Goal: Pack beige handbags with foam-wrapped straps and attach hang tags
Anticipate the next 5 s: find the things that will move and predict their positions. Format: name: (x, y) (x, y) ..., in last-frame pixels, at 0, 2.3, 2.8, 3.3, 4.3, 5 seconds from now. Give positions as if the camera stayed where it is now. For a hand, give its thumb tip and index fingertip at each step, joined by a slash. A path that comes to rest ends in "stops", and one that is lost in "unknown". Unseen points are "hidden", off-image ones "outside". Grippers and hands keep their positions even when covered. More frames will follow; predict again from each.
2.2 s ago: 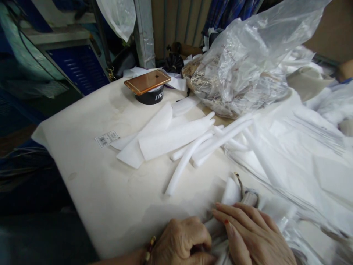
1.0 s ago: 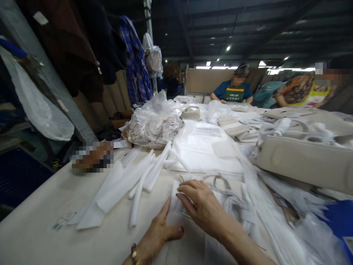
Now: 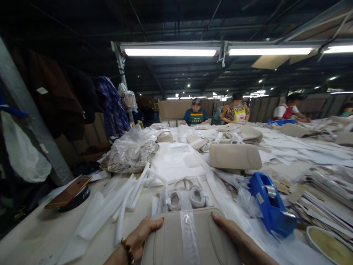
beige handbag with foam-wrapped straps: (189, 234) hidden (175, 214) stops
hang tag with string: hidden hidden (308, 202) (255, 182) (193, 185) (191, 186)
right hand: (211, 213)/(204, 224) (280, 189)/(283, 190) (292, 166)/(292, 170) (264, 159)/(271, 163) (196, 170)/(200, 173) (189, 181)/(192, 177)

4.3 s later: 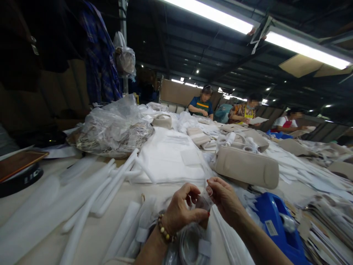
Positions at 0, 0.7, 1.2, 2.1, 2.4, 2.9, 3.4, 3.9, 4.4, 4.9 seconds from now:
hang tag with string: (199, 205) (195, 204) (190, 204) (195, 204) (203, 212) (205, 215) (206, 213) (197, 212) (187, 210) (183, 207)
left hand: (209, 216)/(200, 197) (193, 189)/(198, 191) (190, 187)/(193, 192) (193, 188)/(191, 200) (205, 204)/(199, 209) (206, 203)/(198, 210) (205, 200)/(202, 202) (198, 193)/(200, 199) (187, 185)/(187, 188) (186, 185)/(185, 188)
right hand: (207, 182)/(210, 186) (194, 197)/(197, 189) (210, 196)/(202, 186) (211, 171)/(212, 176) (213, 174)/(215, 177) (216, 173)/(217, 174) (216, 174)/(220, 170) (198, 184)/(200, 176) (185, 200)/(184, 183) (183, 197)/(178, 187)

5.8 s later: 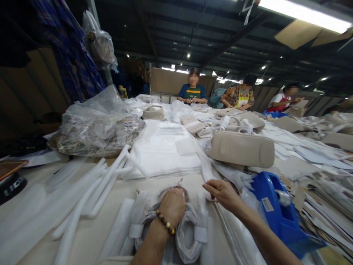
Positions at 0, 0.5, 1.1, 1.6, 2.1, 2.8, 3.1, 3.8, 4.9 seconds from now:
hang tag with string: (182, 193) hidden hidden hidden (198, 210) (192, 191) (184, 192) hidden (183, 188)
left hand: (179, 198)/(184, 201) (180, 194)/(185, 197) (181, 197)/(184, 201) (183, 193)/(186, 199) (180, 193)/(183, 198) (175, 189)/(176, 193) (172, 180)/(170, 187) (170, 176)/(172, 184) (174, 189)/(179, 194)
right hand: (203, 185)/(209, 196) (182, 199)/(185, 204) (194, 194)/(193, 199) (194, 181)/(193, 184) (188, 200)/(187, 201) (190, 192)/(184, 193) (189, 191)/(184, 197) (180, 190)/(173, 187) (191, 194)/(192, 200)

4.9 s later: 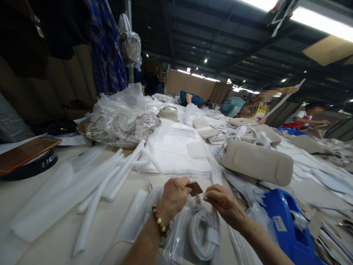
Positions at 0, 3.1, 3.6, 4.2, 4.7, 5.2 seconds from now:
beige handbag with foam-wrapped straps: (179, 247) (178, 261) (191, 184) (200, 135) (214, 111) (211, 121)
left hand: (189, 189)/(193, 194) outside/(132, 235) unknown

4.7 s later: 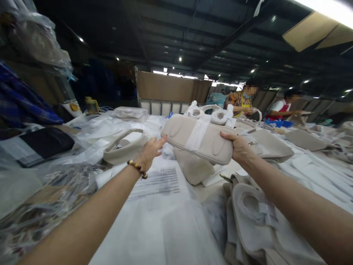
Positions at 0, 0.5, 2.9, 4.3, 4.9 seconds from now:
beige handbag with foam-wrapped straps: (199, 136) (197, 146) stops
left hand: (169, 135)/(167, 142) (178, 189)/(174, 190) unknown
right hand: (219, 135)/(217, 131) (215, 141)/(217, 139) unknown

